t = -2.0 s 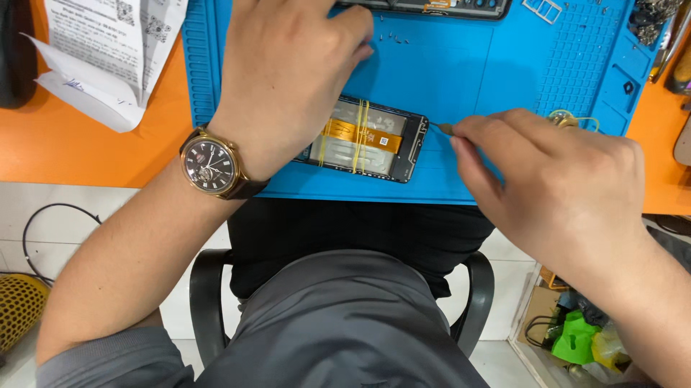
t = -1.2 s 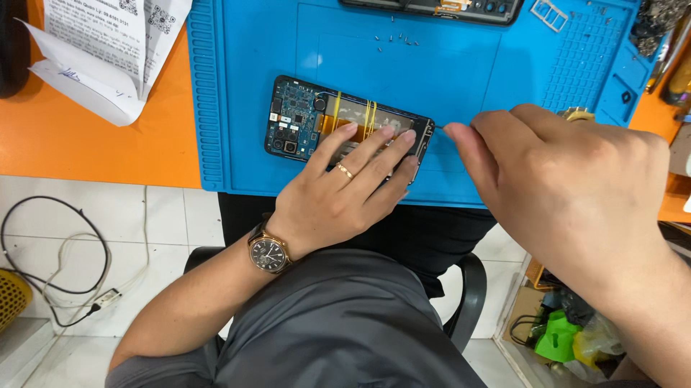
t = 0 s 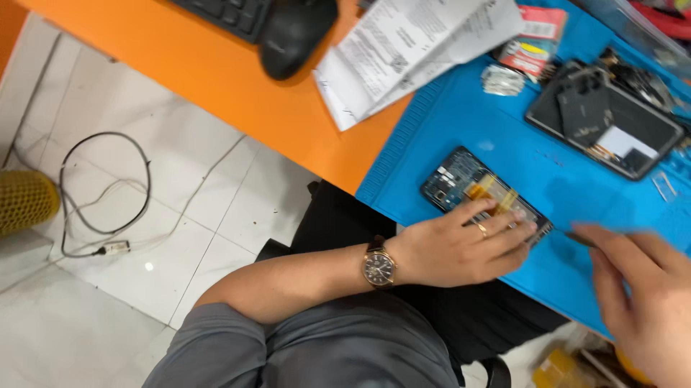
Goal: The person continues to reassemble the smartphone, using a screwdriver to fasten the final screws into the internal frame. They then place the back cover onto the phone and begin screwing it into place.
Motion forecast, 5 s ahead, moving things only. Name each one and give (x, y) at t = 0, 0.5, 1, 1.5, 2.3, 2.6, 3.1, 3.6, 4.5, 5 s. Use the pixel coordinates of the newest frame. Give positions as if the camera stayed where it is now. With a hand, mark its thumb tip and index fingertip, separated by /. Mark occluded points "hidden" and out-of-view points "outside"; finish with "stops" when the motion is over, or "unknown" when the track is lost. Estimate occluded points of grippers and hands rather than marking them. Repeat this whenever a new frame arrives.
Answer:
opened smartphone with yellow rubber bands: (487, 200) (500, 204) (491, 208) (491, 208) (491, 208) (491, 208) (489, 208) (488, 207) (501, 201) (492, 202)
gold precision screwdriver: (581, 238) (593, 254) (576, 259) (565, 255) (557, 251) (559, 251) hidden hidden hidden (579, 269)
left hand: (521, 255)/(526, 245) (570, 228)/(569, 233) (554, 152)/(558, 137) (514, 201)/(532, 199) (345, 142)/(332, 117) (446, 239)/(467, 232) (533, 273)/(541, 244) (523, 262)/(540, 240) (543, 253)/(557, 227) (551, 225)/(543, 234)
right hand: (592, 257)/(577, 224) (619, 282)/(599, 264) (585, 271)/(581, 264) (569, 266)/(573, 260) (560, 266)/(593, 284) (560, 266)/(574, 258) (562, 267)/(561, 266) (567, 263)/(561, 241) (577, 272)/(595, 237) (588, 299)/(588, 272)

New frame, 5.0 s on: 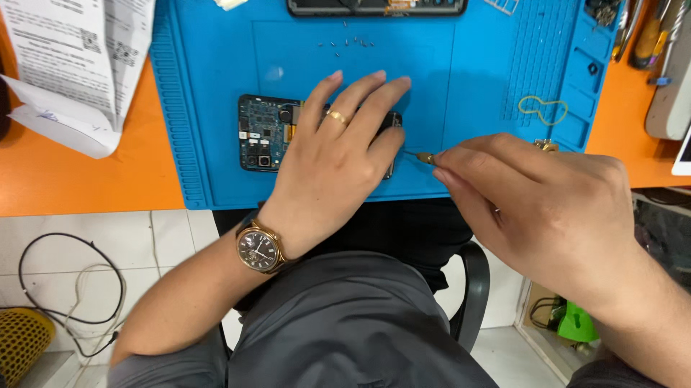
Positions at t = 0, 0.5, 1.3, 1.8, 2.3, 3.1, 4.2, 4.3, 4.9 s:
opened smartphone with yellow rubber bands: (315, 136) (313, 131) (318, 141) (305, 138) (313, 142) (313, 142) (301, 137) stops
gold precision screwdriver: (430, 158) (413, 160) (404, 163) (399, 164) (402, 174) (387, 169) (401, 170) (423, 170) (443, 155)
left hand: (389, 123)/(387, 138) (416, 130)/(417, 97) (293, 39)/(310, 6) (370, 152)/(371, 149) (361, 120)/(359, 111) unknown
right hand: (450, 187)/(440, 157) (428, 163)/(434, 173) (419, 196)/(398, 159) (408, 191)/(402, 156) (407, 185)/(417, 179) (386, 183)/(427, 204) (407, 183)/(407, 166) (417, 179)/(419, 161) (426, 161)/(438, 148)

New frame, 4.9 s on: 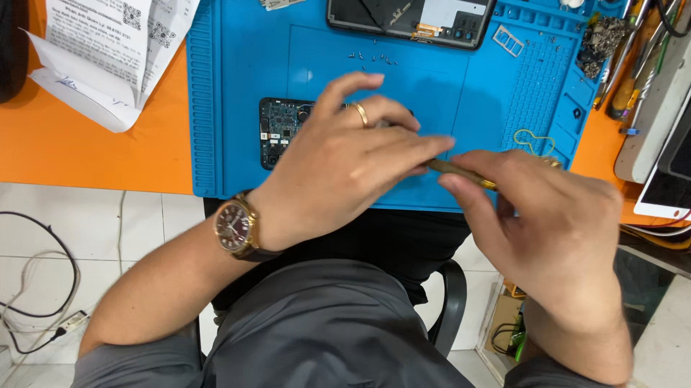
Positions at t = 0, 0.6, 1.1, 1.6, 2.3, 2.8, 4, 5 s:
opened smartphone with yellow rubber bands: (335, 136) (331, 129) (369, 116) (330, 102) (343, 132) (339, 130) (337, 129) (345, 140)
gold precision screwdriver: (462, 172) (464, 169) hidden hidden (472, 188) (456, 162) (430, 184) (428, 188)
left hand: (423, 156)/(443, 146) (421, 135)/(452, 127) (353, 150)/(380, 131) (311, 150)/(330, 137) (374, 175)/(378, 162) (378, 163)/(380, 143) (405, 136)/(401, 122) (379, 36)/(376, 17)
right hand: (447, 177)/(457, 167) (451, 167)/(454, 167) (459, 211)/(445, 192) (476, 254)/(438, 232) (462, 187)/(460, 173) (451, 162)/(447, 155) (405, 182)/(415, 173) (409, 176)/(413, 180)

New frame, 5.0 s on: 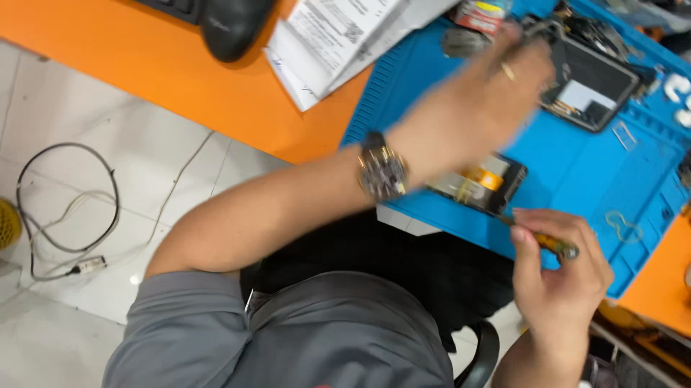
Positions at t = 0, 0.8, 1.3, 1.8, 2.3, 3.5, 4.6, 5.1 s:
opened smartphone with yellow rubber bands: (466, 175) (458, 167) (463, 165) (459, 167) (457, 170) (457, 170) stops
gold precision screwdriver: (537, 236) (509, 221) (515, 244) (519, 226) (514, 224) (502, 225) (515, 228) (525, 229)
left hand: (523, 101)/(524, 86) (480, 201)/(480, 199) (512, 229)/(507, 222) (492, 218)/(500, 198) (487, 209)/(506, 194) (480, 217)/(501, 197) (481, 215)/(500, 200) (497, 212)/(488, 212)
right hand: (522, 221)/(520, 225) (504, 234)/(540, 248) (506, 257)/(529, 249) (517, 233)/(533, 237) (513, 228)/(540, 242) (533, 237)/(526, 249) (512, 247)/(533, 240) (528, 246)/(532, 242)

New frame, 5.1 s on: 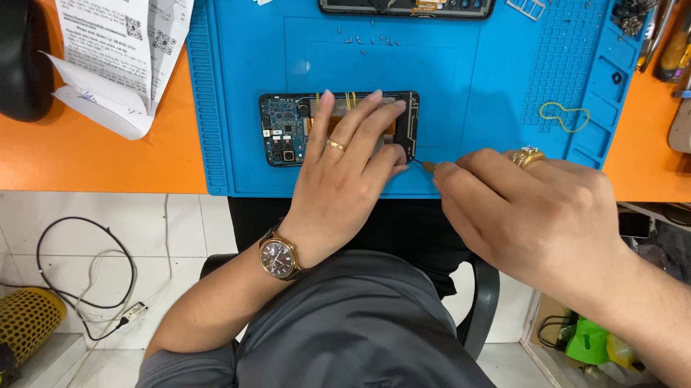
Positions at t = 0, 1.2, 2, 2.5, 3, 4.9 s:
opened smartphone with yellow rubber bands: (339, 129) (341, 128) (341, 125) (341, 125) (341, 125) (371, 142)
gold precision screwdriver: (430, 167) (415, 165) (482, 167) (515, 137) (508, 139) hidden
left hand: (406, 155)/(392, 161) (393, 155)/(391, 141) (404, 132)/(394, 139) (322, 9)/outside (338, 141)/(332, 130) (385, 171)/(386, 123)
right hand: (438, 186)/(442, 179) (433, 198)/(419, 157) (479, 171)/(482, 170) (496, 140)/(505, 135) (496, 133)/(497, 130) (629, 83)/(653, 84)

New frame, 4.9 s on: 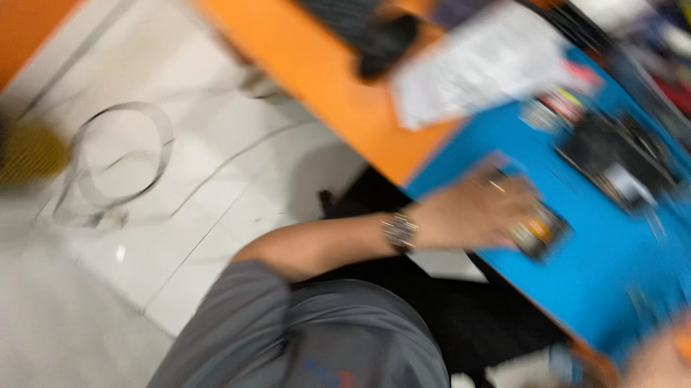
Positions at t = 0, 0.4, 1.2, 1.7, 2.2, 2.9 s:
opened smartphone with yellow rubber bands: (518, 219) (519, 204) (517, 237) (529, 221) (564, 164) (524, 225)
black phone speaker cover: (551, 237) (551, 237) (556, 263) (535, 273) (613, 226) (599, 218)
left hand: (520, 241)/(545, 215) (515, 234)/(561, 206) (556, 248)/(544, 240) (557, 222)/(544, 212) (557, 149)/(554, 135) (508, 206)/(474, 187)
right hand: (685, 317)/outside (571, 251)/(591, 240) (539, 257)/(571, 275) (524, 258)/(549, 278) (625, 236)/(662, 223) (584, 261)/(577, 239)

